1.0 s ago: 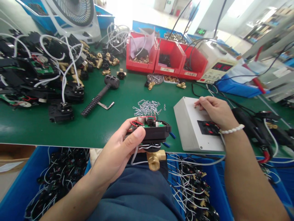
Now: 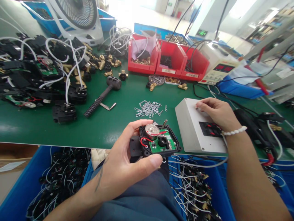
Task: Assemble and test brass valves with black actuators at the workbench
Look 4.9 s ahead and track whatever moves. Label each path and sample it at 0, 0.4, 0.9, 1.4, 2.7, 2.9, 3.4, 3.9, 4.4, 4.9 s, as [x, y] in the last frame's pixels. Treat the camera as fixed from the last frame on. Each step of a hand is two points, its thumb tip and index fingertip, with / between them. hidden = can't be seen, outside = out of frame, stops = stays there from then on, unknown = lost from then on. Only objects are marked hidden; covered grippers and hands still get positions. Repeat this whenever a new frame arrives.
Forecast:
black actuator with brass valve: [155, 142] [158, 142] [156, 138] [152, 135] [128, 145] [127, 145] [128, 147] [129, 144] [139, 138] [148, 134]
left hand: [165, 153]/[153, 123] [149, 126]/[158, 126] [146, 125]/[156, 125] [138, 126]/[155, 126] [139, 135]/[153, 134] [138, 136]/[151, 133] [138, 135]/[153, 135] [141, 130]/[151, 135] [138, 125]/[157, 128] [135, 125]/[159, 128]

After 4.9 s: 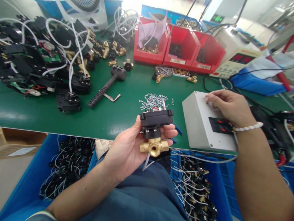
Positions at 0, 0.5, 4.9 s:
left hand: [141, 117]/[168, 121] [145, 118]/[167, 121] [25, 49]/[45, 64]

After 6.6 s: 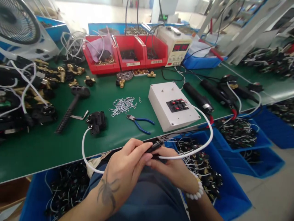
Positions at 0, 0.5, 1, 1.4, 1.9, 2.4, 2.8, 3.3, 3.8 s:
black actuator with white cable, no valve: [96, 122] [96, 122] [96, 122] [96, 122] [90, 126] [101, 127] [87, 151] [84, 152] [104, 145]
white test cable with black connector: [207, 142] [208, 136] [209, 136] [209, 136] [161, 134] stops
left hand: [148, 152]/[153, 145] [146, 154]/[147, 151] [145, 154]/[150, 157] [145, 154]/[147, 159] [91, 121]/[88, 122] [107, 134]/[103, 121] [111, 149]/[99, 149] [108, 152]/[107, 158] [111, 155]/[103, 135]
right hand: [146, 159]/[143, 157] [176, 149]/[166, 144] [174, 153]/[165, 146] [166, 154]/[161, 149] [163, 171]/[160, 169] [165, 83]/[163, 87] [164, 83]/[163, 91] [164, 98]/[159, 90] [125, 159]/[126, 128]

